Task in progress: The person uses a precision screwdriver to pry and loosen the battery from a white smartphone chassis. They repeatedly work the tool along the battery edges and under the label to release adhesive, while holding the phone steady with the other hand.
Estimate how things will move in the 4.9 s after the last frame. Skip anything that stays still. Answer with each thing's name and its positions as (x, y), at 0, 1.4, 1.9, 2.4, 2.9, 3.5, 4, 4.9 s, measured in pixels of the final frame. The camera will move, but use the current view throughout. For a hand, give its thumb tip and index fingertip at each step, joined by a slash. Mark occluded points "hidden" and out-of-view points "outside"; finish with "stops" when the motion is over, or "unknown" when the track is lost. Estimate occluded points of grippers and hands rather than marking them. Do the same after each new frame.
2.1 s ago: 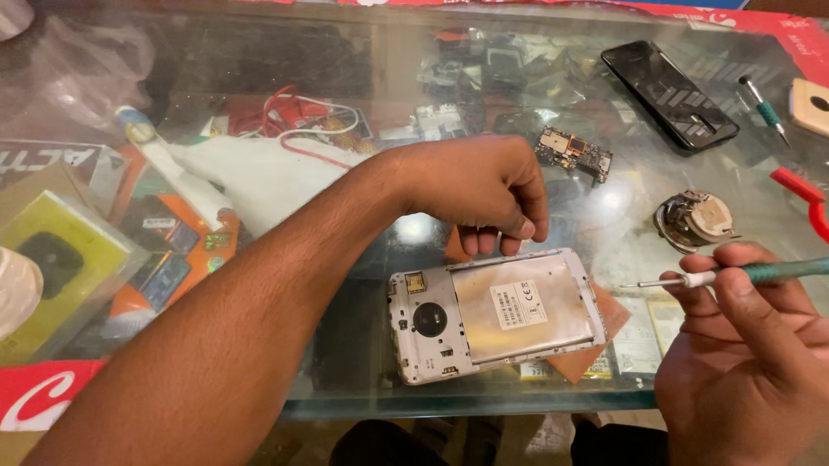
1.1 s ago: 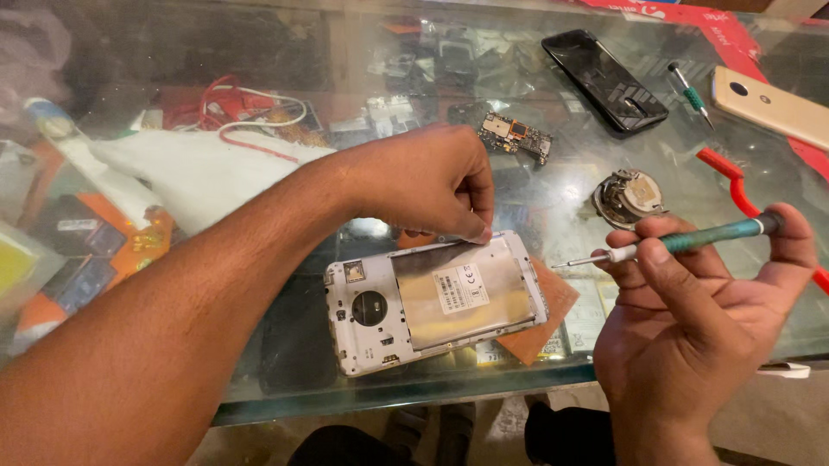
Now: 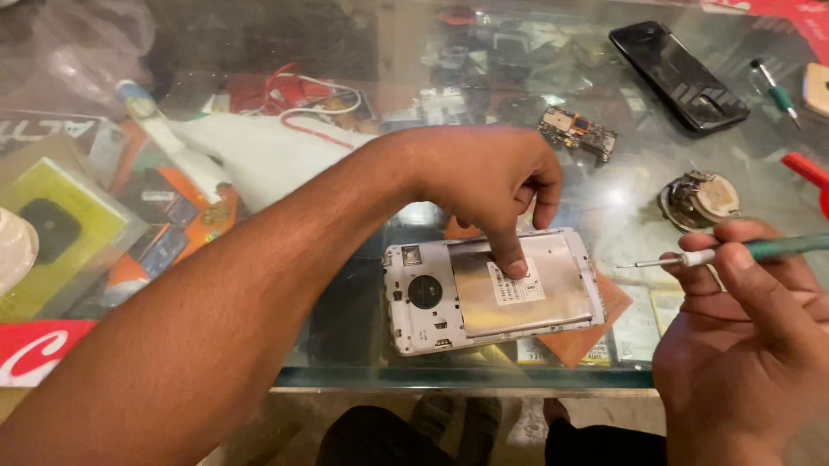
white smartphone chassis: (494, 291) (510, 291) (506, 288) (479, 291) (492, 272) stops
teal precision screwdriver with white collar and black cap: (744, 252) (720, 257) (765, 232) outside outside (828, 231) outside outside
left hand: (510, 276)/(527, 229) (565, 241)/(535, 234) (538, 225)/(539, 205) (495, 274)/(563, 234) (510, 250)/(567, 208) stops
right hand: (736, 252)/(733, 240) (715, 274)/(700, 273) (670, 274)/(681, 205) outside outside outside/(814, 203) outside outside

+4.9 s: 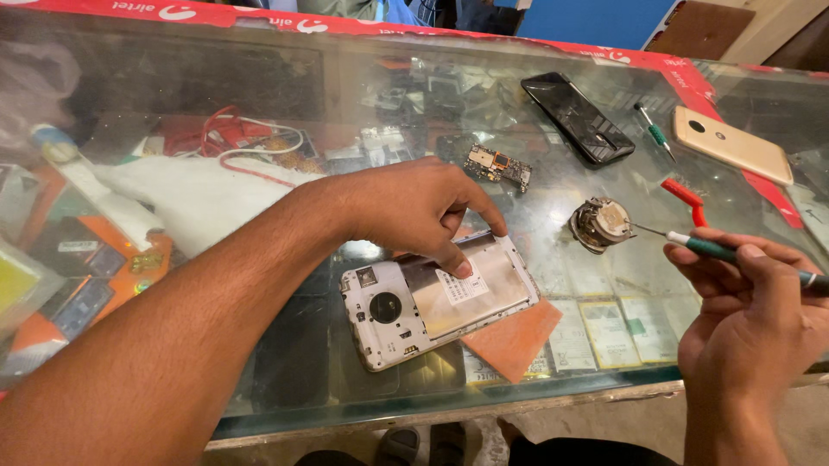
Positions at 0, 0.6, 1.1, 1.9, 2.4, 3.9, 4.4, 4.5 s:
white smartphone chassis: (439, 299) (441, 298) (456, 293) stops
teal precision screwdriver with white collar and black cap: (736, 256) (737, 255) (663, 277) (545, 297) (544, 297) (549, 312) (556, 312) (572, 312)
left hand: (453, 278)/(499, 233) (453, 277)/(499, 233) (447, 269)/(503, 231) (413, 313)/(486, 247) (420, 311)/(482, 251) stops
right hand: (752, 256)/(740, 258) (767, 266)/(750, 257) (696, 290)/(681, 284) (553, 282)/(541, 282) (547, 283)/(535, 284) (550, 311)/(541, 309) (561, 310)/(550, 307) (580, 309)/(568, 304)

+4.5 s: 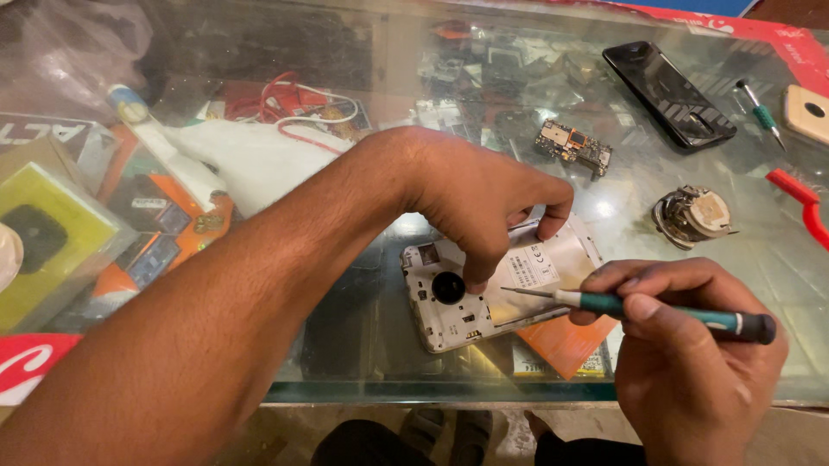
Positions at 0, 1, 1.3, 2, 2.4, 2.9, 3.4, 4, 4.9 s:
white smartphone chassis: (503, 280) (516, 276) (516, 259) stops
teal precision screwdriver with white collar and black cap: (637, 309) (600, 146) (554, 171) (549, 179) (548, 180) (556, 191) (541, 194) (540, 184) (532, 188)
left hand: (467, 291)/(538, 235) (473, 273)/(520, 218) (475, 247)/(500, 225) (477, 244)/(482, 215) (475, 242)/(480, 213) (475, 247)/(508, 217) (474, 245)/(508, 220) (473, 245)/(510, 223) (474, 249)/(480, 211)
right hand: (646, 307)/(633, 301) (588, 156)/(694, 13) (555, 186)/(622, 80) (549, 192)/(611, 89) (551, 196)/(611, 91) (543, 210)/(635, 119) (505, 248)/(580, 120) (505, 232)/(595, 95) (521, 247)/(588, 113)

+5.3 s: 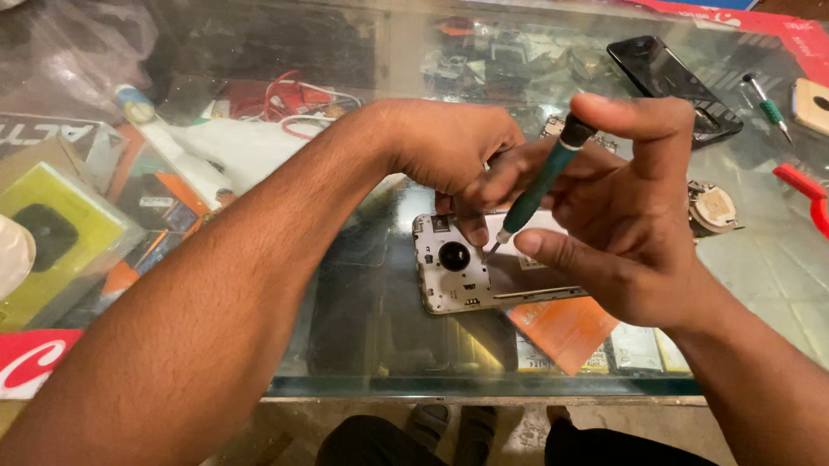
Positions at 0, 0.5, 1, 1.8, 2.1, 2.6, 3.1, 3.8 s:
teal precision screwdriver with white collar and black cap: (536, 188) (530, 189) (529, 187) (544, 191) (534, 189) (535, 190) (546, 189) (578, 187)
left hand: (498, 219)/(493, 205) (473, 232)/(496, 216) (472, 232)/(495, 217) (475, 240)/(489, 201) (468, 231)/(497, 214) (467, 232)/(500, 219) (473, 240)/(497, 214) (473, 247)/(517, 209)
right hand: (523, 251)/(586, 110) (520, 241)/(580, 114) (516, 239)/(572, 118) (515, 250)/(593, 122) (495, 245)/(589, 116) (504, 241)/(576, 118) (525, 236)/(593, 108) (531, 227)/(653, 120)

